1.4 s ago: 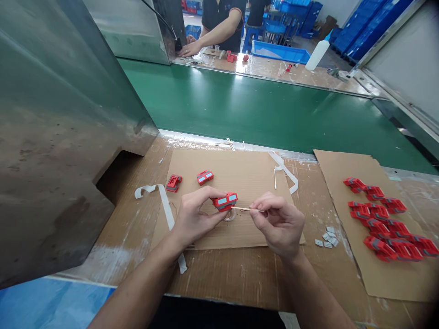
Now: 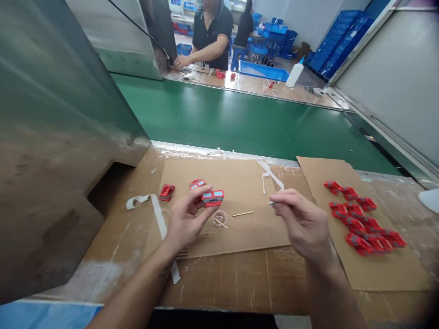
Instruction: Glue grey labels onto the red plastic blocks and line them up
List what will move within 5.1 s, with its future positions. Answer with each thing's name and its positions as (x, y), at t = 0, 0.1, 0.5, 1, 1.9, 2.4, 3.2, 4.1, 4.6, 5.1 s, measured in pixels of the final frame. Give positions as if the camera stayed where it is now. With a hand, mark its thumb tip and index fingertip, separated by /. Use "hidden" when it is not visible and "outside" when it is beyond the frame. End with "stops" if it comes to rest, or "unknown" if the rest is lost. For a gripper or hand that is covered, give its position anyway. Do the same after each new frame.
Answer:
red plastic block: (213, 197) (212, 198) (218, 197) (221, 201) (219, 207) (219, 210) (219, 214) (217, 212) (220, 212) (222, 211)
small grey label: (272, 202) (235, 203) (220, 205) (222, 207) (225, 207) (226, 210) (227, 214) hidden hidden (226, 216)
left hand: (217, 206)/(212, 190) (218, 208)/(214, 192) (218, 214)/(219, 192) (219, 214)/(223, 196) (226, 225)/(218, 199) (226, 220)/(220, 201) (228, 227)/(223, 204) (229, 224)/(223, 203) (227, 223)/(223, 204) (219, 223)/(221, 203)
right hand: (275, 205)/(268, 203) (239, 203)/(238, 201) (222, 205)/(225, 207) (224, 206)/(230, 208) (227, 212)/(222, 208) (228, 212)/(223, 212) (231, 215)/(226, 219) (233, 213)/(226, 217) (235, 212)/(228, 217) (226, 221)/(233, 202)

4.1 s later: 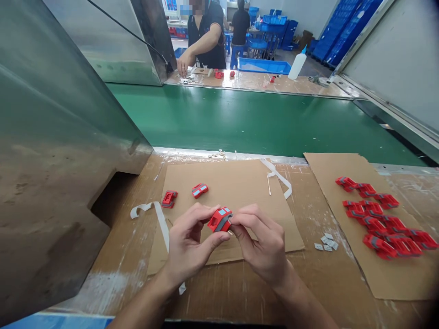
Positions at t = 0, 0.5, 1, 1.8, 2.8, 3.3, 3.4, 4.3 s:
red plastic block: (220, 220) (224, 219) (225, 219) (228, 228) (322, 202) (348, 195) stops
red plastic block: (200, 191) (200, 191) (200, 191) (200, 191) (197, 185) (198, 192) (198, 194) (191, 194)
thin wooden glue stick: (225, 230) (225, 230) (225, 230) (225, 230) (225, 230) (225, 230) (225, 230) (230, 221)
left hand: (232, 234)/(224, 211) (231, 232)/(225, 212) (221, 234)/(221, 212) (221, 231)/(224, 233) (201, 191)/(199, 182) (199, 193)/(189, 181) (203, 196)/(194, 182) (194, 190)/(194, 179)
right hand: (236, 222)/(228, 226) (238, 220)/(230, 226) (229, 231)/(235, 211) (227, 240)/(224, 220) unknown

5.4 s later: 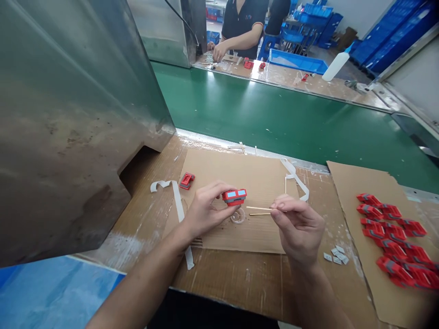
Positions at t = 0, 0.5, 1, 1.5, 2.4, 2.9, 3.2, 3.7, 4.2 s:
red plastic block: (235, 196) (240, 203) (240, 202) (241, 204) (233, 193) (240, 203) (241, 203) (249, 207) (247, 209)
thin wooden glue stick: (261, 208) (254, 210) (257, 210) (258, 212) (244, 219) (244, 219) hidden hidden hidden
small grey label: hidden hidden hidden hidden (328, 255) (252, 212) (245, 211) (250, 219) (245, 217)
left hand: (238, 203)/(239, 194) (243, 211)/(245, 202) (242, 210)/(245, 201) (241, 209)/(244, 200) (232, 200)/(232, 187) (246, 222)/(242, 193) (248, 225)/(247, 197) (249, 229)/(252, 201) (246, 223)/(253, 203)
right hand: (272, 210)/(279, 211) (261, 211)/(265, 213) (262, 212)/(266, 214) (268, 212)/(273, 215) (332, 258)/(327, 255) (261, 216)/(254, 221) (250, 214)/(243, 219) (251, 220)/(252, 224) (253, 218)/(247, 221)

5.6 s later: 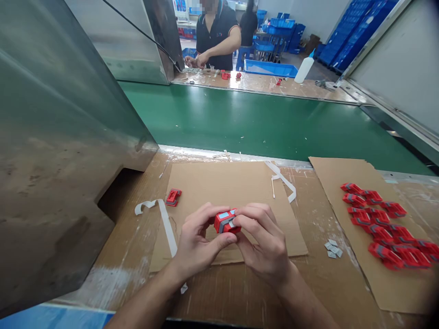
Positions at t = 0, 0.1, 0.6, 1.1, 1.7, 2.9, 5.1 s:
red plastic block: (227, 221) (227, 222) (224, 229) (225, 226) (224, 228) (224, 227) (377, 189)
left hand: (236, 237)/(233, 212) (238, 241)/(232, 213) (241, 262)/(230, 220) (244, 247)/(231, 218) (243, 250)/(230, 218) (237, 244)/(231, 217) unknown
right hand: (238, 224)/(232, 226) (237, 225)/(232, 225) (239, 232)/(233, 233) (240, 227)/(230, 233) (239, 230)/(232, 236) (240, 233)/(228, 242) unknown

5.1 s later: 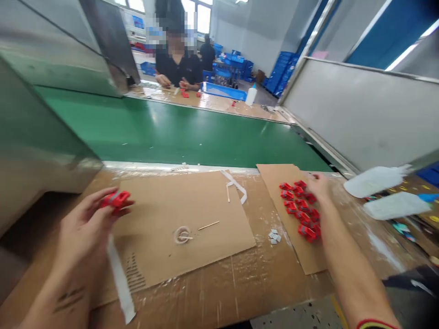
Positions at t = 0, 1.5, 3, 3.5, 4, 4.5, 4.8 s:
red plastic block: hidden (156, 209) (171, 220) (165, 216) (152, 209) (162, 215) (168, 217)
thin wooden glue stick: (185, 238) (212, 221) (195, 224) (187, 234) (181, 238) stops

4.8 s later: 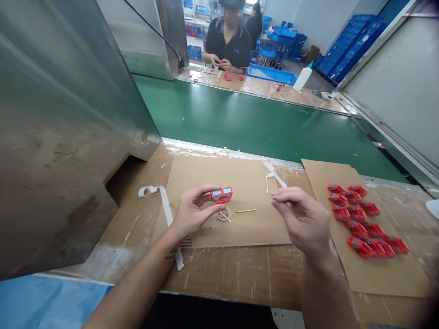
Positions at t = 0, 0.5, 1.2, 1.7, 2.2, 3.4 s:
red plastic block: (221, 195) (225, 196) (231, 200) (230, 206) (229, 208) (232, 214)
small grey label: (274, 195) (239, 207) (235, 206) (232, 213) (231, 214) (240, 212)
left hand: (226, 208)/(222, 190) (225, 209)/(226, 192) (230, 210)/(234, 200) (233, 220)/(231, 202) (232, 221)/(230, 203) (238, 231)/(239, 201)
right hand: (277, 203)/(276, 200) (242, 208)/(239, 207) (235, 205)/(237, 207) (238, 213)/(235, 213) (238, 215)/(233, 215) (237, 217)/(236, 215)

